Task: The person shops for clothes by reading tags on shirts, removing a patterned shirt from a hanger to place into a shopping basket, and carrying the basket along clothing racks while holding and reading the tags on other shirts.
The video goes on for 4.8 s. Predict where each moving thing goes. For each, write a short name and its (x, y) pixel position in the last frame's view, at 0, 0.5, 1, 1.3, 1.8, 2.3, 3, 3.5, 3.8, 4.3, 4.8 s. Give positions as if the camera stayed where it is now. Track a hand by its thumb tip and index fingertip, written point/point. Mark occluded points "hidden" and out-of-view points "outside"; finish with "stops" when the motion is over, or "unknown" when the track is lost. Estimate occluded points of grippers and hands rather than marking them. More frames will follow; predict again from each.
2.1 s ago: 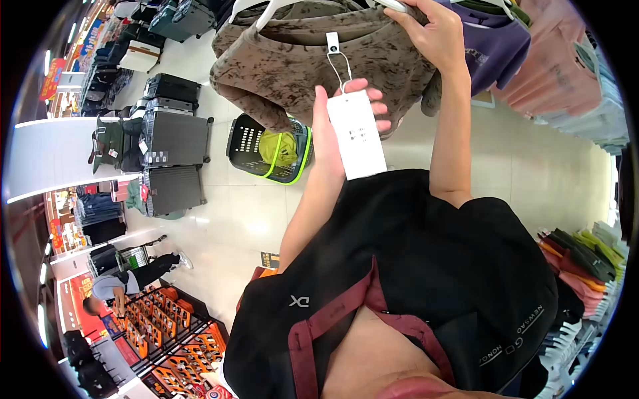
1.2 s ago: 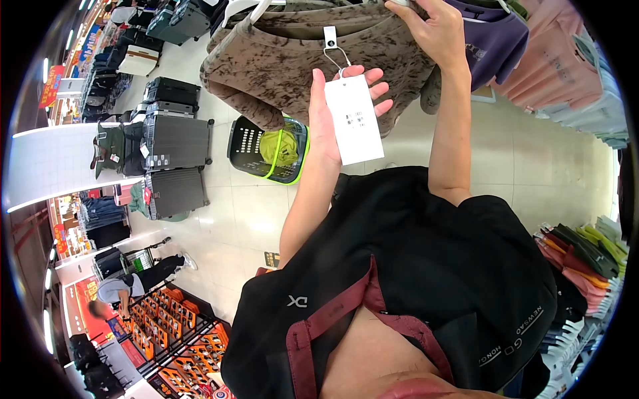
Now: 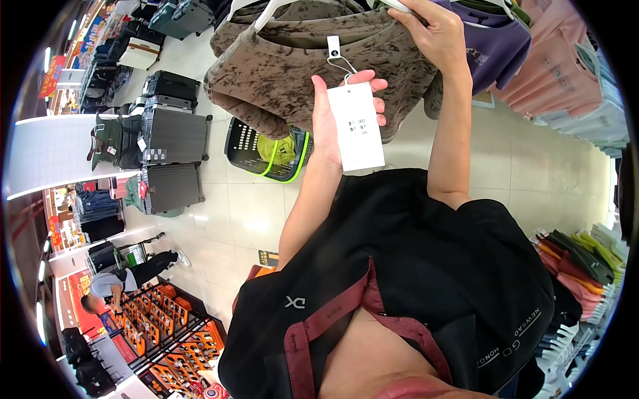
brown patterned T-shirt: (305, 76) (306, 77) (309, 73) (311, 76) (314, 78) (315, 76) (317, 80) (313, 90) (314, 87) (323, 85) (352, 75)
white plastic hanger: (289, 1) (291, 1) outside (288, 4) (279, 9) (278, 10) (262, 27) (249, 40) outside hidden hidden
left hand: (313, 78)/(370, 71) (319, 78)/(372, 69) (317, 79)/(369, 73) (332, 83)/(365, 84) (333, 100)/(371, 103) (358, 146)/(380, 122) (337, 137)/(373, 106) (253, 89)/(242, 71) (215, 58)/(188, 42) (170, 39)/(166, 48) (120, 41)/(120, 39)

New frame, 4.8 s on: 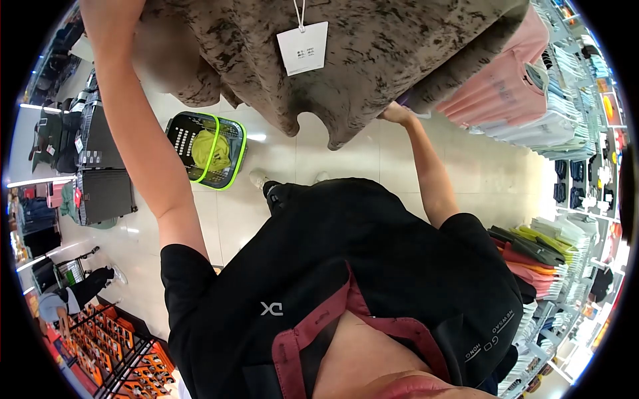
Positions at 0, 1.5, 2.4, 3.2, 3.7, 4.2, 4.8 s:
brown patterned T-shirt: (334, 60) (330, 43) (343, 50) (323, 80) (339, 75) (334, 83) (335, 85)
white plastic hanger: hidden hidden outside (350, 9) (362, 11) (357, 14) (355, 17)
right hand: (374, 117)/(370, 101) (323, 75)/(319, 76) (324, 58)/(322, 63) (347, 42)/(328, 49) (377, 41)/(355, 42) (375, 45)/(353, 44) (329, 67)/(326, 75)

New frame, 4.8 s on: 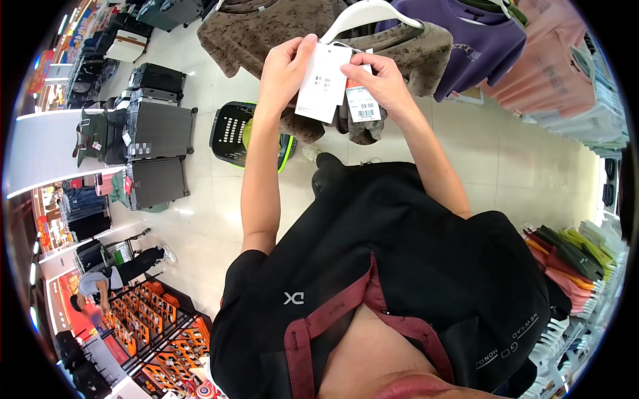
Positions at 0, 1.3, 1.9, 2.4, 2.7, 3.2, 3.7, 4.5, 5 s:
brown patterned T-shirt: (354, 85) (354, 85) (343, 84) (350, 75) (339, 80) (345, 101) (298, 79) (192, 48) (192, 42)
white plastic hanger: (364, 10) (350, 18) (341, 21) (327, 4) (325, 7) (343, 53) (292, 27) outside outside
left hand: (313, 38)/(315, 55) (315, 53)/(312, 60) (307, 54)/(304, 63) (294, 48)/(292, 58) (289, 50)/(287, 59) (295, 81)/(290, 79) (248, 76)/(245, 66) (164, 60)/(167, 55) (162, 53)/(167, 55)
right hand: (345, 67)/(344, 75) (390, 39)/(364, 51) (380, 37)/(355, 48) (391, 69)/(377, 69) (409, 74)/(403, 64) (407, 81)/(409, 75) (360, 35)/(363, 21) outside outside

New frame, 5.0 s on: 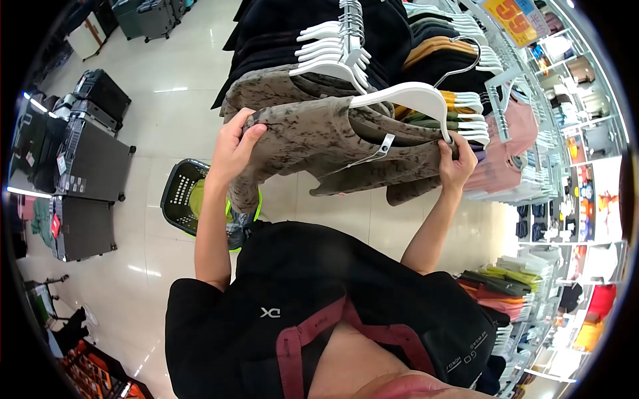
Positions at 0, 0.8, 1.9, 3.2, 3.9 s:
brown patterned T-shirt: (334, 148) (313, 143) (265, 172) (249, 169) (211, 157)
white plastic hanger: (414, 96) (341, 85) (335, 150) (304, 191) (301, 183)
left hand: (264, 124)/(261, 126) (240, 93)/(189, 80) (184, 147)/(191, 140) (212, 133)/(222, 126) (194, 128)/(204, 120)
right hand: (440, 138)/(448, 132) (381, 131)/(392, 122) (346, 164)/(342, 141) (357, 174)/(330, 159) (309, 191)/(289, 182)

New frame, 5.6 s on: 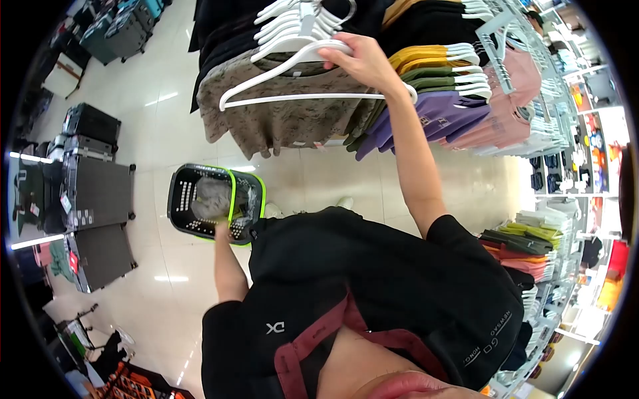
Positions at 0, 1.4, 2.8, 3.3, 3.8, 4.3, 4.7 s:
white plastic hanger: (312, 62) (278, 88) stops
left hand: (226, 215)/(226, 215) (251, 193)/(252, 195) (234, 228)/(235, 230) (234, 209)/(236, 210) (226, 205)/(227, 207) (226, 195)/(221, 198) (191, 183)/(190, 187)
right hand: (323, 52)/(327, 53) (565, 335)/(571, 338) (452, 89)/(430, 65) (305, 169)/(271, 174) (300, 189)/(302, 187) (336, 182)/(338, 185) (304, 181)/(305, 184)

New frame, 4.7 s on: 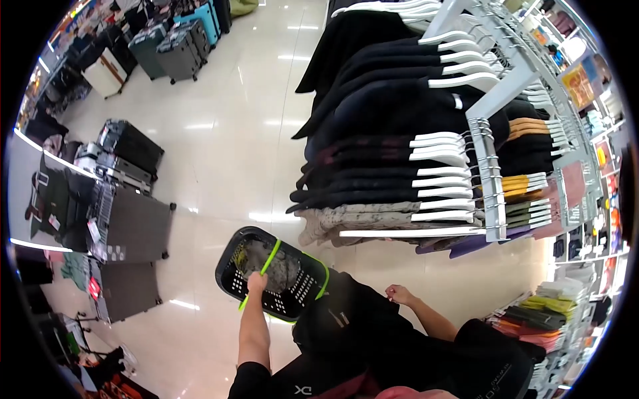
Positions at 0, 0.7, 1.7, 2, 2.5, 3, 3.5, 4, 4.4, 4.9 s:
brown patterned T-shirt: (275, 267) (264, 205) (268, 168) (274, 168) stops
black shopping basket with green handles: (272, 275) (255, 212) (265, 174) (268, 170) stops
left hand: (265, 274)/(261, 275) (251, 191)/(246, 191) (252, 194)/(254, 195) (235, 215)/(234, 217) (201, 222)/(201, 224) (220, 177)/(223, 178) (194, 134)/(195, 138) (196, 150)/(198, 153) (210, 131)/(211, 135) (286, 67)/(290, 69)
right hand: (388, 292)/(387, 293) (376, 280)/(372, 282) (267, 306)/(266, 306) (269, 303)/(269, 302) (254, 316)/(254, 314) (248, 287)/(247, 289) (243, 48)/(248, 40) (315, 5)/(325, 4) (327, 9)/(333, 9) (334, 11)/(337, 10)

